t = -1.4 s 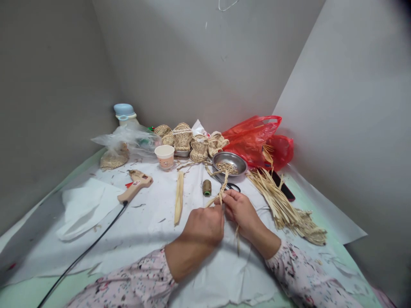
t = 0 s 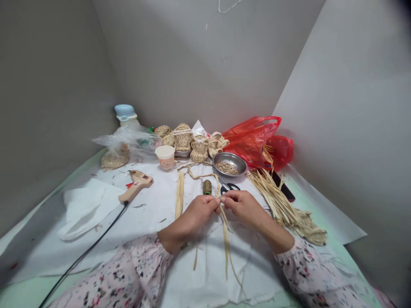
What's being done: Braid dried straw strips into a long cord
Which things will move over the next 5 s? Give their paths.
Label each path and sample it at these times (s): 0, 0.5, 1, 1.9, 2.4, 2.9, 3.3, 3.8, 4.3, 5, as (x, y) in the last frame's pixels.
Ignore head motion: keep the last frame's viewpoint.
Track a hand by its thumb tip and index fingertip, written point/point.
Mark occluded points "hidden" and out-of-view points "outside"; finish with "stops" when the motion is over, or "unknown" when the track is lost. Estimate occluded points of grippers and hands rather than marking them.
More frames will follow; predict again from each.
dried straw strip: hidden hidden hidden (268, 194) (256, 185) (235, 197) (242, 202) (227, 243) (221, 245) (209, 248)
left hand: (222, 200)/(219, 212) (219, 196)/(210, 208) (215, 191)/(216, 200) (214, 192)/(216, 199) (215, 193)/(217, 201) (215, 193)/(218, 201) (215, 192)/(218, 200) (215, 192)/(208, 203) (218, 193)/(209, 204) (221, 198)/(221, 206)
right hand: (223, 199)/(219, 206) (222, 212)/(214, 206) (230, 199)/(234, 207) (268, 202)/(273, 200) (253, 186)/(255, 192) (239, 199)/(228, 196) (236, 191)/(232, 188) (219, 207)/(213, 193) (218, 212)/(212, 194) (222, 196)/(214, 198)

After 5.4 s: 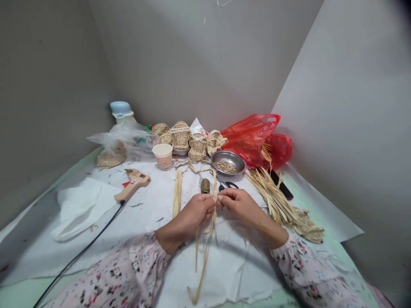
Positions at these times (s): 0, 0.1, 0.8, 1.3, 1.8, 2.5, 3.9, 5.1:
braided straw cord: (215, 191) (216, 191) (220, 188) (221, 187) (218, 188) (214, 190) (207, 187) (209, 187)
dried straw strip: hidden hidden hidden hidden hidden hidden (268, 204) (223, 240)
left hand: (219, 201)/(216, 208) (218, 203)/(216, 210) (216, 199)/(214, 210) (226, 217)/(223, 225) (217, 193)/(219, 205) (219, 199)/(218, 211) (211, 188)/(210, 197) (215, 191)/(209, 203)
right hand: (220, 198)/(216, 203) (220, 199)/(217, 204) (223, 196)/(221, 201) (222, 194)/(221, 196) (219, 195)/(222, 201) (222, 197)/(217, 202) (280, 209)/(266, 208) (217, 201)/(213, 194)

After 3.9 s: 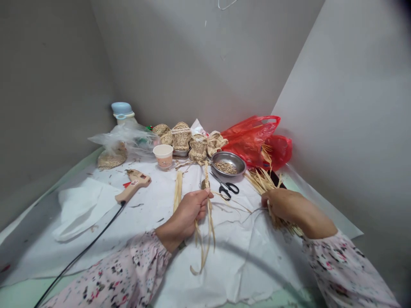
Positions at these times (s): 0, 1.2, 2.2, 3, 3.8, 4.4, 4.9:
braided straw cord: (207, 187) (209, 188) (211, 188) (212, 188) (215, 191) (215, 190) (220, 189)
dried straw strip: (268, 205) (224, 241) (222, 247) (207, 249) (202, 251) (199, 253) hidden
left hand: (211, 189)/(211, 198) (216, 191)/(209, 203) (219, 195)/(213, 206) (219, 196)/(216, 207) (216, 201)/(218, 210) (215, 201)/(216, 211) (215, 202)/(215, 205)
right hand: (280, 210)/(266, 209) (218, 202)/(214, 194) (218, 200)/(215, 193) (222, 197)/(215, 197) (221, 200)/(216, 207) (220, 201)/(217, 206) (223, 197)/(220, 201)

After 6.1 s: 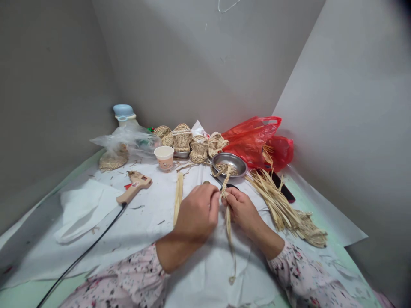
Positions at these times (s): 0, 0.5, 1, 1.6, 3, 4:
braided straw cord: (224, 188) (218, 190) (216, 192) (211, 192) (220, 192) (213, 190)
left hand: (219, 196)/(219, 200) (223, 198)/(218, 212) (221, 200)/(218, 211) (217, 196)/(208, 208) (225, 204)/(224, 215) (217, 198)/(216, 208)
right hand: (225, 194)/(226, 201) (222, 200)/(220, 208) (223, 199)/(218, 205) (221, 215)/(216, 212) (216, 186)/(221, 196) (268, 192)/(270, 198)

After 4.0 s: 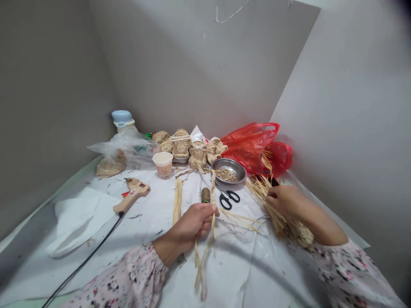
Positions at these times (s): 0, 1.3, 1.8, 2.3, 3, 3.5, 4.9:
dried straw strip: (269, 197) (215, 230) (220, 260) (229, 262) (222, 262) (196, 270) (192, 267)
right hand: (269, 199)/(271, 205) (228, 221)/(218, 216) (222, 227)/(209, 222) (222, 236)/(208, 228) (224, 211)/(222, 212) (223, 212)/(221, 213) (221, 212)/(217, 215)

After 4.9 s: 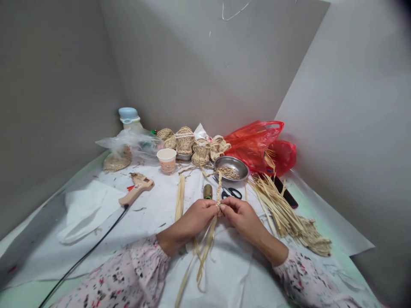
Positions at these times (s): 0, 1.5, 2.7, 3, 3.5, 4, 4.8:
left hand: (220, 208)/(218, 218) (218, 225)/(221, 225) (224, 207)/(221, 220) (222, 207)/(219, 220) (215, 203)/(216, 213) (217, 199)/(216, 208) (222, 207)/(221, 217)
right hand: (223, 207)/(218, 210) (225, 201)/(224, 205) (223, 204)/(222, 206) (225, 205)/(220, 205) (223, 208)/(218, 210) (218, 221)/(209, 217) (222, 204)/(218, 209)

